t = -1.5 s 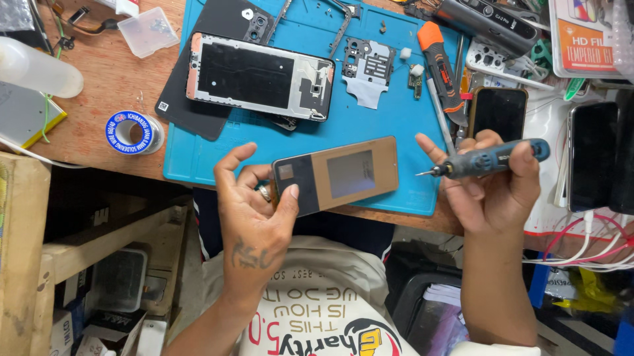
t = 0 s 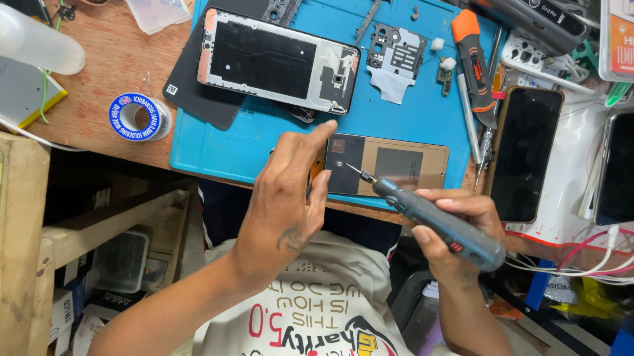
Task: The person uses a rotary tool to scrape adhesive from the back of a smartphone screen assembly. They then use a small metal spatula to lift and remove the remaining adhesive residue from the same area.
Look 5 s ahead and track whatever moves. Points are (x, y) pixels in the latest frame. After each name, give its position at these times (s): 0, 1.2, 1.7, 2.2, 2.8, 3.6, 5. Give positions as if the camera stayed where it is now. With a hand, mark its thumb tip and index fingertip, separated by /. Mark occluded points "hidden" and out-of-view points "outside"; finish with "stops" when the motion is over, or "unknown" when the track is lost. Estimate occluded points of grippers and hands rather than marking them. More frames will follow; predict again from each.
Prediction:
left hand: (324, 175)/(329, 122) (337, 194)/(331, 148) stops

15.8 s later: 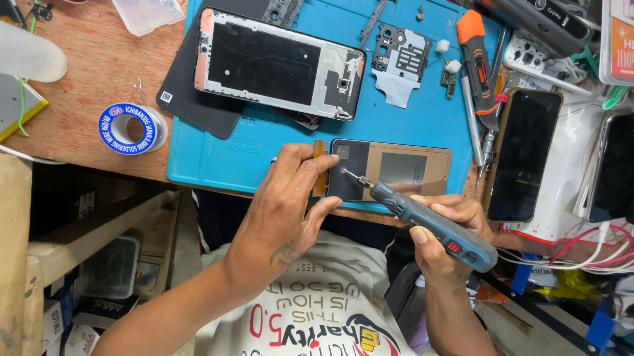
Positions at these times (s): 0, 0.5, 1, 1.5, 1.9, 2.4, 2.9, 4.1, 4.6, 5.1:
phone screen assembly with copper-colored back: (388, 172) (388, 172) (390, 175) (396, 184) (401, 179) (431, 196) (442, 188) (432, 183) stops
blue-gray rotary tool: (430, 224) (430, 224) (475, 221) (518, 209) (543, 221) (541, 234) (523, 229) (494, 196) stops
left hand: (340, 202)/(333, 158) (340, 203)/(333, 158) (335, 189)/(334, 167) (343, 191)/(339, 178) (353, 177)/(333, 150) (405, 156)/(406, 112) (416, 135)/(443, 97) (392, 143)/(398, 134) (393, 145)/(394, 141) (397, 146)/(396, 141)
right hand: (418, 225)/(438, 209) (416, 226)/(438, 210) (479, 230)/(480, 210) (530, 223)/(523, 207) (554, 240)/(547, 222) (549, 249)/(543, 236) (523, 239)/(535, 220) (492, 196)/(503, 188) stops

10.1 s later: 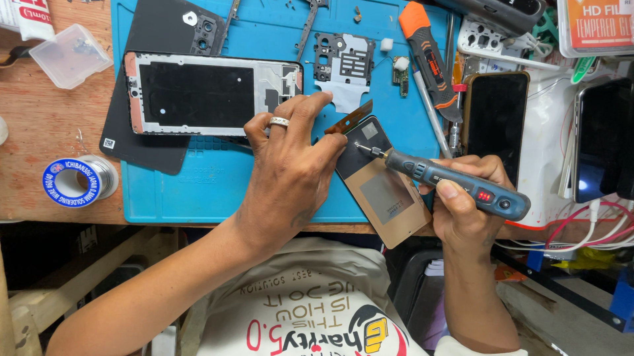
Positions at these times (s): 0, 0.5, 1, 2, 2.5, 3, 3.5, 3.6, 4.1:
phone screen assembly with copper-colored back: (380, 181) (380, 181) (381, 181) (381, 182) (380, 183) (371, 190) (363, 203) (360, 204) (349, 212)
blue-gray rotary tool: (453, 183) (452, 183) (454, 183) (454, 183) (465, 178) (472, 204) (469, 217) (466, 223) (444, 235)
left hand: (339, 152)/(340, 146) (339, 152)/(339, 147) (339, 152)/(339, 147) (338, 153)/(339, 147) (338, 155)/(340, 147) (364, 265)/(340, 195) (359, 263)/(322, 192) (358, 261)/(321, 191) (336, 242)/(317, 179)
right hand: (446, 183)/(459, 179) (448, 184)/(460, 178) (447, 183)/(461, 178) (448, 182)/(459, 179) (463, 182)/(470, 175) (486, 213)/(475, 199) (485, 224)/(470, 210) (482, 229)/(467, 214) (459, 237)/(443, 228)

